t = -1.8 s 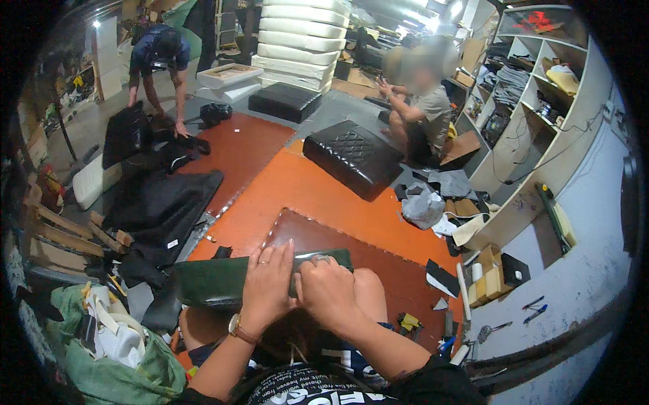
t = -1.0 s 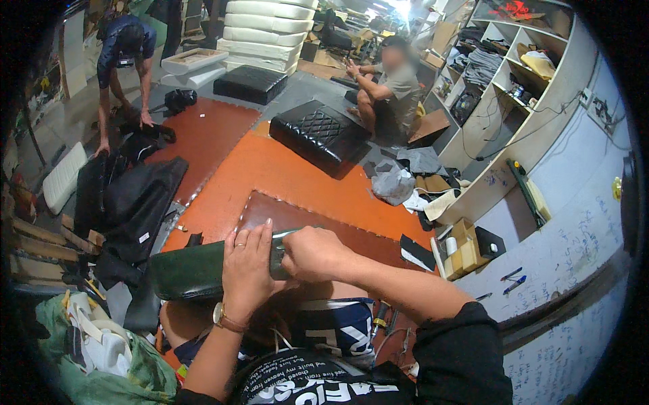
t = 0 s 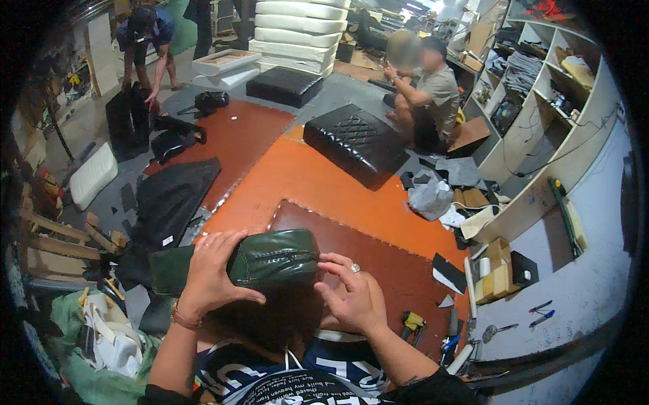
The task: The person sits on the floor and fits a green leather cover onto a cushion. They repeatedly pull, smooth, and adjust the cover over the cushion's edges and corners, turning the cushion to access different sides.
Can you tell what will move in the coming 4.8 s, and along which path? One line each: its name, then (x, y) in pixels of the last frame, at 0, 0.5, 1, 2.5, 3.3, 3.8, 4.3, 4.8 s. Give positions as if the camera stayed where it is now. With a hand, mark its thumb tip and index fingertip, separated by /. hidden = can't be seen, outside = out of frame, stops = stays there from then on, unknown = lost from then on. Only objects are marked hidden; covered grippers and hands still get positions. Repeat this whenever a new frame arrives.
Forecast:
green leather cushion: (235, 265) (256, 264) (255, 259) (251, 269) (253, 281) (250, 282) (246, 285) (259, 282)
left hand: (265, 303)/(246, 233) (290, 303)/(284, 241) (306, 290)/(295, 222) (303, 304)/(296, 240) (311, 309)/(310, 254) (316, 305)/(308, 250) (317, 287)/(314, 249) (323, 282)/(325, 250)
right hand: (318, 288)/(322, 267) (324, 286)/(338, 268) (322, 275)/(332, 262) (331, 278)/(329, 277) (342, 278)/(346, 274) (332, 285)/(346, 278) (343, 282)/(357, 275) (358, 277)/(366, 276)

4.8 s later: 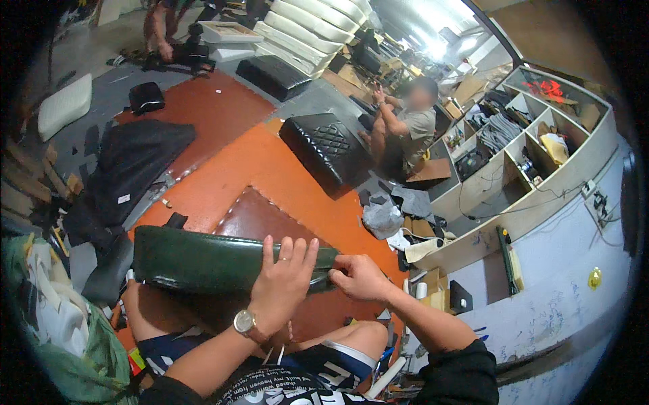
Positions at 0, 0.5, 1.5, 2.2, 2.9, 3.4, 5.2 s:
green leather cushion: (233, 263) (230, 290) (242, 291) (236, 254) (217, 233) (233, 212) (244, 221)
left hand: (302, 272)/(311, 242) (289, 329)/(288, 276) (299, 320)/(308, 271) (273, 298)/(270, 218) (158, 180)/(178, 177) (218, 248)/(217, 227) (277, 306)/(265, 288)
right hand: (332, 273)/(336, 274) (322, 316)/(329, 318) (348, 295)/(348, 304) (301, 301)/(309, 251) (243, 313)/(263, 246) (244, 291)/(281, 235) (326, 193)/(347, 134)

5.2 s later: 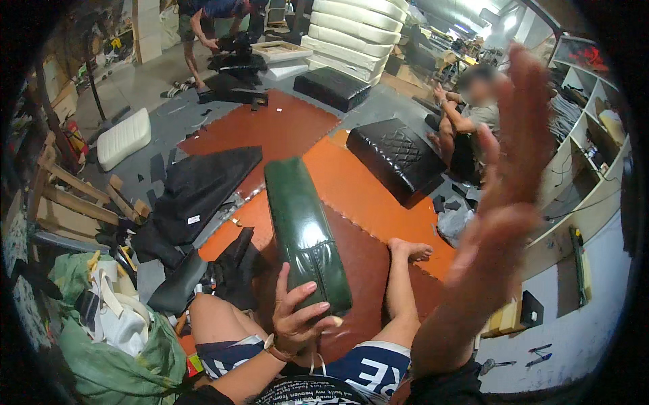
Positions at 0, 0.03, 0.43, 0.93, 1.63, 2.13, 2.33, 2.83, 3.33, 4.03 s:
green leather cushion: (304, 238) (303, 239) (301, 235) (297, 231) (305, 237) (331, 243) (331, 242) (332, 247) (314, 247) (314, 256)
left hand: (335, 321)/(324, 304) (335, 327)/(324, 309) (334, 317)/(320, 293) (325, 309)/(298, 291) (293, 165)/(296, 166) (327, 154)/(316, 157) (334, 154)/(324, 160) (329, 156)/(320, 162) (309, 152)/(303, 157) (293, 153)/(285, 161)
right hand: (372, 213)/(390, 145) (354, 218)/(367, 149) (302, 207)/(304, 141) (266, 184)/(269, 117) (278, 236)/(286, 162) (374, 246)/(380, 199) (306, 209)/(320, 169) (312, 213)/(339, 180) (293, 215)/(313, 174) (290, 215)/(302, 176)

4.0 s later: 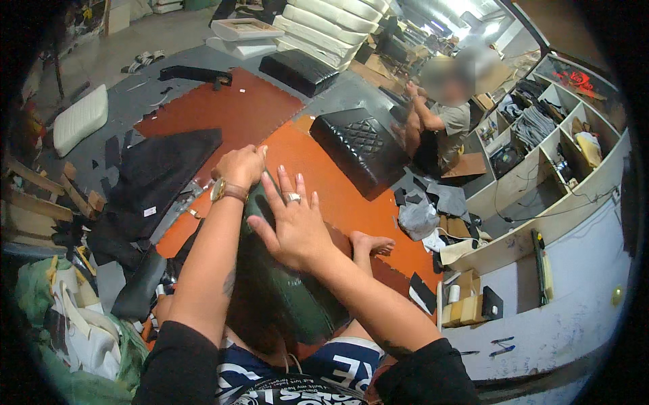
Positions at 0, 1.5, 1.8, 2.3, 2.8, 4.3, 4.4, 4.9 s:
green leather cushion: (284, 263) (255, 257) (268, 245) (296, 258) (274, 264) (278, 247) (277, 244) (286, 241)
left hand: (261, 148)/(251, 156) (212, 160)/(207, 163) (202, 230)/(191, 209) (241, 217)/(228, 206) (278, 318)/(265, 293) (253, 277)/(250, 259) (253, 278)/(251, 260) (234, 233)/(224, 216)
right hand: (260, 222)/(274, 179) (244, 202)/(262, 167) (333, 278)/(334, 245) (356, 249)/(358, 246) (404, 172)/(423, 158) (334, 235)/(352, 219) (297, 264)/(314, 246) (288, 290)/(294, 268)

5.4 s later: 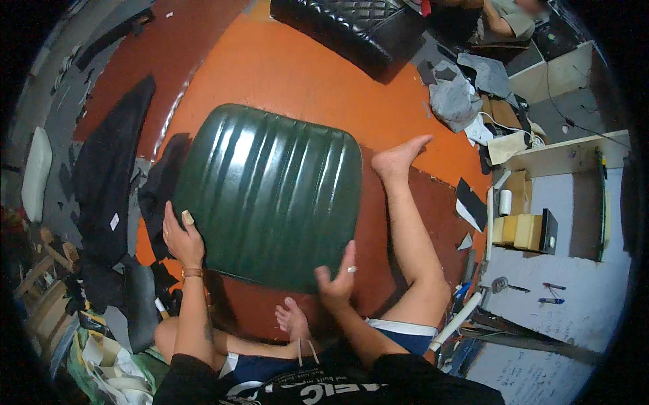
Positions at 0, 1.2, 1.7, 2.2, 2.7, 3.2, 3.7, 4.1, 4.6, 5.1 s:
green leather cushion: (272, 197) (302, 277) (284, 281) (284, 274) (282, 271) (284, 273) (294, 285) (290, 296) (279, 310) (255, 352)
left hand: (185, 215)/(170, 203) (199, 281)/(154, 254) (376, 281)/(372, 196) (383, 266)/(377, 205) (383, 257)/(379, 191) (407, 235)/(422, 187) (407, 249)/(426, 194) (406, 248)/(429, 191) (328, 284)/(324, 236) (234, 346)/(165, 296)
right hand: (319, 268)/(351, 247) (423, 190)/(420, 178) (433, 205)/(429, 189) (454, 219)/(452, 211) (445, 209)/(438, 192) (436, 211)/(441, 199) (445, 210)/(445, 221) (426, 246)/(426, 242) (368, 283)/(376, 276) (306, 329)/(315, 308)

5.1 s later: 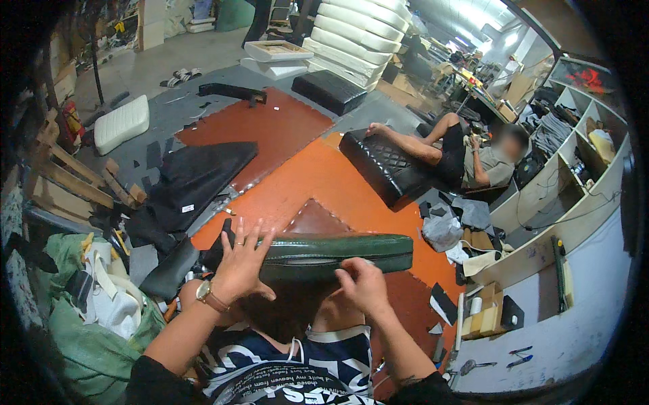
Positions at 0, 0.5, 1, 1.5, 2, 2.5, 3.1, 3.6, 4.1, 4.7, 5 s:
green leather cushion: (314, 261) (322, 258) (331, 257) (331, 255) (326, 265) (297, 245) (314, 246) (309, 258) (309, 260) (317, 245) (295, 217)
left hand: (271, 294)/(270, 230) (268, 271)/(272, 228) (286, 283)/(291, 235) (306, 269)/(296, 230) (229, 250)/(247, 249) (200, 230)/(218, 231) (239, 200)/(230, 189) (268, 277)/(258, 260) (256, 261)/(243, 260) (253, 254)/(252, 269) (261, 253)/(262, 261)
right hand: (337, 269)/(342, 266) (273, 260)/(285, 262) (324, 256)/(329, 261) (397, 260)/(397, 258) (413, 246)/(399, 255) (373, 279)/(370, 281) (383, 247)/(392, 242) (330, 290)/(345, 276) (366, 290)/(374, 291) (405, 254)/(395, 256) (355, 217)/(356, 209)

